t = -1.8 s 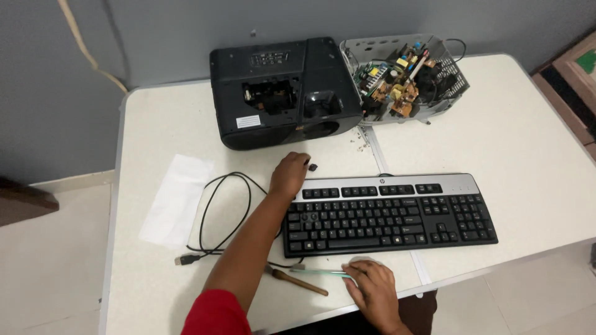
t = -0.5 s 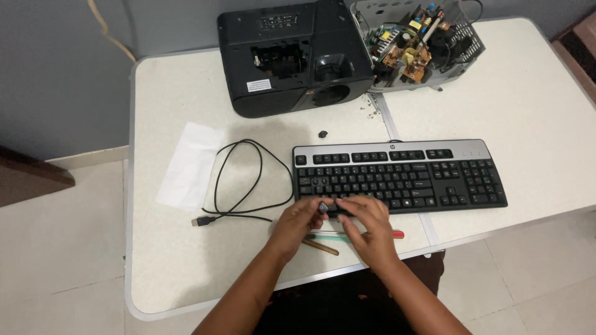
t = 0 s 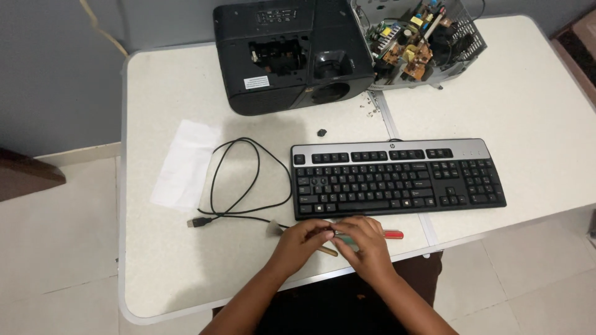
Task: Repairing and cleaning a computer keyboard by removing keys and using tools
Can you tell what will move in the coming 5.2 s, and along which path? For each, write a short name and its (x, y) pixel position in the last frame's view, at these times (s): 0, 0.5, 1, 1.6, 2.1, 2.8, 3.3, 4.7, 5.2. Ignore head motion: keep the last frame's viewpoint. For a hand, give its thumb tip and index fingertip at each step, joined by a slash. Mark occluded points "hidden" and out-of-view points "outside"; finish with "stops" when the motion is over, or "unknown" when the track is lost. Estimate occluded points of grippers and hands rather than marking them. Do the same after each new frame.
black keycap: (331, 228) (299, 202) (304, 201) (335, 211) (337, 210) (335, 209) (336, 209) (341, 210) (341, 209)
mint green toothbrush: (346, 240) (344, 239) (354, 233) (360, 237) (375, 228) (360, 236) (363, 233) (380, 221) (369, 233)
left hand: (330, 233)/(332, 228) (296, 204)/(298, 193) (301, 202)/(300, 196) (334, 219)/(335, 208) (338, 219)/(337, 205) (336, 215)/(333, 200) (338, 216)/(338, 203) (338, 211)/(341, 201) (340, 213)/(343, 199)
right hand: (332, 239)/(333, 226) (346, 244)/(348, 234) (360, 241)/(359, 236) (368, 246)/(360, 231) (381, 248)/(376, 230) (372, 248)/(361, 230) (376, 248)/(366, 230) (390, 239)/(383, 221) (379, 245)/(369, 227)

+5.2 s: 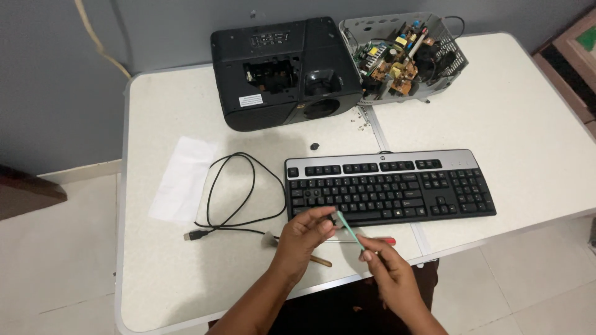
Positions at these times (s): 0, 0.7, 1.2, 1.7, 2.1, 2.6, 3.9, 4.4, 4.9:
black keycap: (332, 220) (318, 214) (320, 219) (318, 213) (311, 190) (308, 190) hidden hidden hidden
black keycap: (314, 146) (314, 146) (314, 146) (314, 146) (314, 146) (314, 146) (314, 146) (317, 146) (316, 187)
mint green toothbrush: (359, 243) (349, 243) (340, 251) (340, 251) (340, 251) (340, 251) (340, 251) (340, 251) (348, 251)
left hand: (330, 224)/(333, 210) (322, 222)/(318, 207) (322, 226)/(316, 218) (318, 218)/(312, 212) (294, 191)/(294, 186) (306, 192)/(306, 190) (302, 188)/(304, 182) (313, 152)/(318, 140) (320, 195)/(319, 181)
right hand: (369, 255)/(359, 237) (359, 256)/(350, 241) (344, 244)/(338, 231) (320, 221)/(319, 212) (315, 196)/(314, 187) (313, 195)/(311, 189) (350, 242)/(340, 233) (342, 258)/(340, 246) (351, 259)/(353, 254)

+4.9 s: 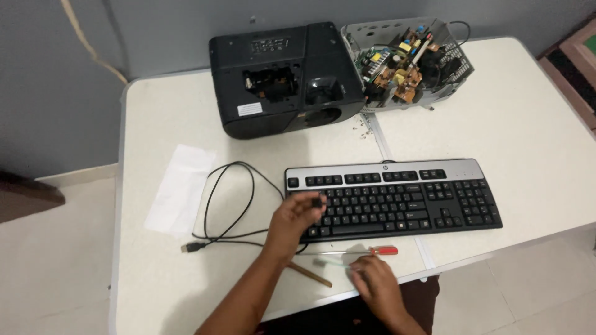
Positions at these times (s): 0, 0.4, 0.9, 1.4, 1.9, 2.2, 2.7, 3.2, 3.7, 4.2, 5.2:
black keycap: (317, 202) (329, 240) (334, 248) (338, 246) (341, 243) (338, 240) (335, 241) (339, 239) (341, 237) (331, 235) (318, 201)
mint green toothbrush: (349, 266) (364, 268) (369, 268) (372, 267) (370, 260) (368, 261) (364, 261) (376, 254) (363, 257) (339, 261) (347, 269)
left hand: (321, 210)/(319, 195) (333, 251)/(332, 233) (339, 258)/(341, 241) (341, 254)/(344, 241) (343, 252)/(345, 235) (343, 251)/(343, 233) (343, 249)/(342, 231) (346, 250)/(345, 232) (346, 246)/(345, 230) (338, 246)/(334, 224) (303, 204)/(308, 194)
right hand: (352, 274)/(354, 268) (373, 279)/(371, 268) (380, 275)/(376, 274) (384, 276)/(379, 275) (381, 275)/(377, 265) (378, 275)/(374, 265) (374, 274)/(372, 265) (381, 267)/(379, 258) (366, 268)/(364, 261) (350, 269)/(343, 263) (324, 204)/(321, 196)

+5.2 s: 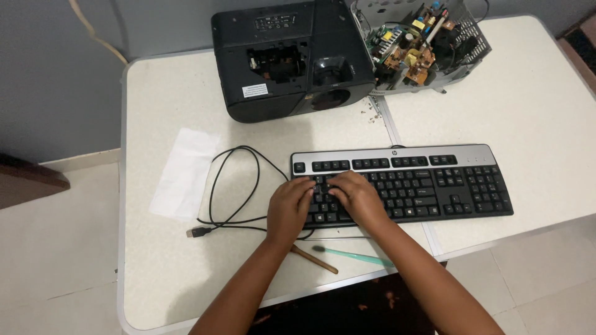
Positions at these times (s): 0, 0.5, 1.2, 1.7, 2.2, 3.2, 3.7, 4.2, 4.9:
left hand: (310, 190)/(315, 180) (313, 191)/(318, 185) (312, 192)/(316, 186) (311, 192)/(316, 187) (311, 193)/(316, 187) (317, 196)/(322, 188) (316, 195)/(319, 183) (328, 202)/(328, 185) (328, 203)/(329, 185)
right hand: (330, 190)/(328, 181) (326, 190)/(324, 183) (330, 185)/(327, 178) (327, 188)/(325, 181) (327, 188)/(327, 182) (327, 191)/(325, 186) (330, 193)/(326, 183) (327, 208)/(323, 187) (326, 208)/(323, 187)

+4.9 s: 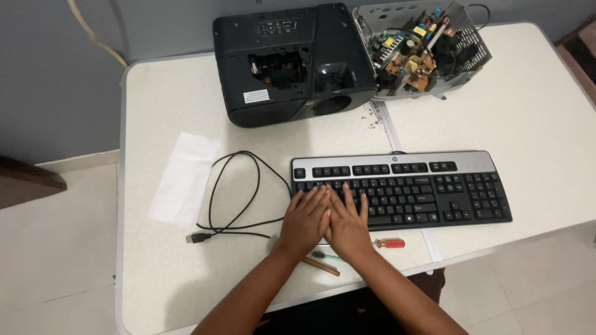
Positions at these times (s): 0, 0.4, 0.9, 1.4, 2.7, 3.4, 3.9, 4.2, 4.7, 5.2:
red-handled screwdriver: (375, 243) (375, 243) (367, 255) (400, 229) (395, 223) (390, 217) (384, 219) (396, 218) (398, 220) (404, 225)
left hand: (330, 211)/(330, 193) (327, 210)/(330, 194) (331, 207)/(335, 192) (334, 207)/(331, 193) (334, 208)/(336, 192) (330, 209)/(336, 204) stops
right hand: (328, 216)/(325, 194) (368, 231)/(363, 220) (373, 246)/(372, 243) (417, 233)/(401, 222) (403, 224)/(386, 213) (407, 217)/(389, 211) (397, 222)/(387, 221) (404, 219)/(386, 208) (399, 220)/(382, 209) (395, 218)/(379, 209)

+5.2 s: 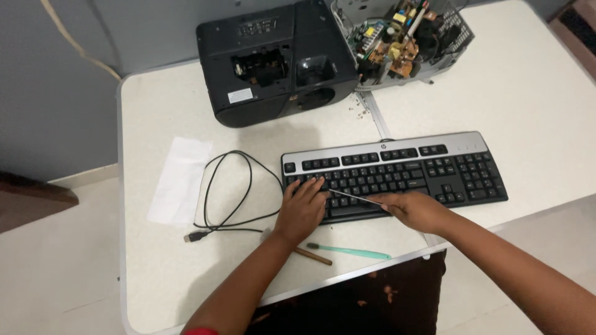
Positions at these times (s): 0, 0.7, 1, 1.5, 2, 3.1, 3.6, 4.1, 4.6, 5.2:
black keycap: hidden (321, 188) (313, 191) hidden hidden (267, 186) stops
red-handled screwdriver: (376, 203) (354, 212) (355, 215) (381, 210) (386, 201) (366, 188) (380, 196) (380, 202) (375, 208) (379, 194)
left hand: (324, 200)/(326, 196) (323, 201)/(324, 196) (319, 196)/(318, 183) (276, 184)/(281, 177) (272, 190)/(272, 184) (332, 187)/(333, 180) stops
right hand: (385, 205)/(370, 197) (369, 233)/(354, 210) (371, 230)/(354, 213) (398, 226)/(382, 213) (405, 211)/(389, 204) (385, 195)/(379, 196) (401, 202)/(382, 194) (398, 212)/(378, 201) (390, 221)/(373, 207) (388, 199)/(376, 194)

